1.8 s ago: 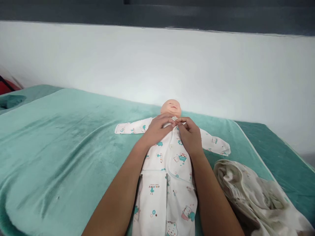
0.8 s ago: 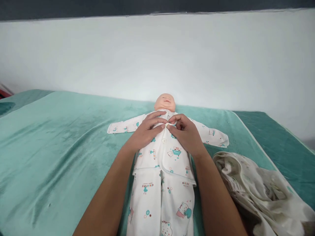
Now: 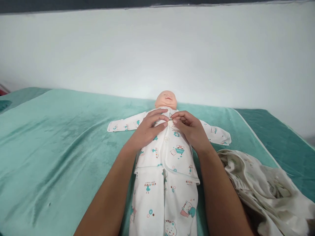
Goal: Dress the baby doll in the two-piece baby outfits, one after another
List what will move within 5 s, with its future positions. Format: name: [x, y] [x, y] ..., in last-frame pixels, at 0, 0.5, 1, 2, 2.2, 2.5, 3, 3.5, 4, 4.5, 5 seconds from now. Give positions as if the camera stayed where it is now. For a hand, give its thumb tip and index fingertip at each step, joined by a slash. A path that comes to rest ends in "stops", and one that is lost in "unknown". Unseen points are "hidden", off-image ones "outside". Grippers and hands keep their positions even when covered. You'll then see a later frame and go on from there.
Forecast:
white baby top with teal print: [166, 147] [166, 147] [166, 148] [166, 144] [166, 144] [165, 145] [164, 148] [164, 148] [177, 146] [195, 143] [138, 144]
left hand: [167, 124]/[171, 122] [169, 122]/[170, 123] [171, 123]/[167, 124] [147, 119]/[145, 111] [144, 117]/[140, 110] [158, 122]/[162, 122] [165, 138]/[168, 137] [163, 134]/[160, 138] [151, 119]/[143, 124] [127, 122]/[132, 112] [139, 115]/[144, 110]
right hand: [173, 120]/[172, 118] [174, 120]/[172, 118] [174, 120]/[172, 118] [188, 110]/[186, 116] [186, 111]/[185, 117] [169, 122]/[170, 127] [166, 124]/[167, 128] [165, 124]/[165, 128] [176, 113]/[175, 122] [194, 119]/[193, 120] [186, 121]/[179, 114]

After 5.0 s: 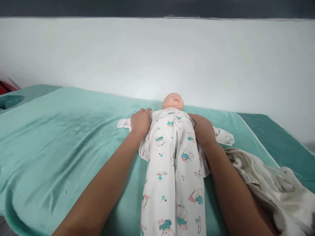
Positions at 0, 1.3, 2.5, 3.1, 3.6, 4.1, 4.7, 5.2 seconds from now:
baby doll: [172, 131] [172, 130] [174, 131] [177, 130] [175, 130] [171, 128] [159, 128] [159, 132]
white baby top with teal print: [146, 141] [144, 140] [144, 138] [202, 141] [208, 137] [205, 136] [197, 140] [197, 144]
left hand: [148, 114]/[152, 109] [142, 116]/[145, 112] [135, 120]/[140, 116] [148, 120]/[157, 109] [196, 126]/[195, 126] [192, 127]/[196, 123] [179, 114]/[185, 109] [184, 121]/[191, 116]
right hand: [193, 121]/[186, 114] [151, 123]/[147, 123] [151, 118]/[150, 114] [203, 127]/[197, 116] [204, 123]/[206, 118] [211, 124]/[212, 117] [215, 127]/[219, 118] unknown

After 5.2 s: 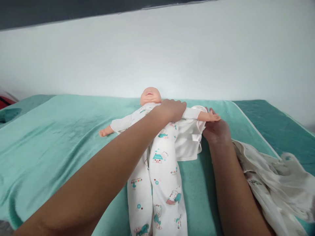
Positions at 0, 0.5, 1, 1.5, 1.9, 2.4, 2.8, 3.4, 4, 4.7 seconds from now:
white baby pants with teal print: [155, 174] [155, 174] [160, 166] [160, 178] [161, 182] [161, 184] [160, 185] [160, 187] [160, 181] [159, 186]
left hand: [174, 116]/[181, 111] [179, 117]/[181, 112] [148, 116]/[149, 109] [152, 124]/[146, 125] [143, 127]/[137, 134] [140, 144]/[131, 145] [137, 140]/[132, 141] [140, 150]/[129, 149] [141, 155]/[135, 144] [140, 170]/[134, 164]

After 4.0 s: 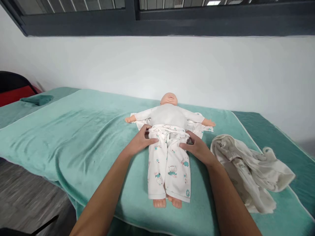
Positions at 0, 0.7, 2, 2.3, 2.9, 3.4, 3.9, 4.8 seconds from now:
white baby pants with teal print: [169, 163] [168, 166] [165, 172] [164, 172] [165, 202] [160, 162] [158, 151] [165, 148]
left hand: [158, 137]/[153, 131] [157, 147]/[152, 144] [155, 190]/[160, 167] [150, 178]/[158, 166] outside/[129, 228] [157, 118]/[145, 102] [144, 118]/[123, 116] [106, 77]/[99, 91]
right hand: [179, 142]/[182, 139] [178, 152]/[182, 149] [169, 195]/[177, 181] [172, 182]/[177, 178] [166, 203]/[196, 199] unknown

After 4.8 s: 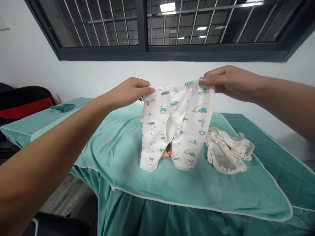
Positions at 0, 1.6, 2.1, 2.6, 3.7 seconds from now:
baby doll: [169, 121] [171, 117] [136, 103] [123, 107] [127, 110]
white baby pants with teal print: [173, 125] [150, 145] [150, 145] [150, 145] [172, 120]
left hand: [151, 90]/[147, 95] [168, 114]/[169, 116] [133, 102]/[135, 107] [119, 109]/[121, 113] [168, 110]/[163, 104]
right hand: [196, 80]/[202, 89] [172, 102]/[177, 104] [142, 93]/[145, 95] unknown

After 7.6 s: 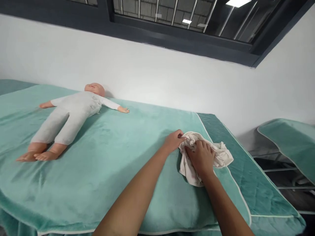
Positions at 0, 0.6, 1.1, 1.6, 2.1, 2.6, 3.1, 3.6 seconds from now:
cream baby top with faint print: [191, 161] [180, 148] [145, 141] [126, 137] [126, 137] [107, 148] [145, 134] [150, 146]
cream baby pants with faint print: [219, 154] [218, 166] [209, 167] [209, 166] [213, 176] stops
left hand: [187, 138]/[183, 139] [170, 123]/[169, 128] [123, 119]/[125, 119] [108, 112]/[115, 121] [116, 118]/[115, 120] [128, 112]/[125, 113] [104, 107]/[110, 99] [124, 111]/[124, 106]
right hand: [188, 145]/[193, 144] [224, 148]/[220, 148] [208, 149]/[209, 145] [212, 145]/[215, 142] [215, 141]/[216, 137] [130, 121]/[132, 124] [174, 108]/[170, 105] [190, 118]/[184, 116]

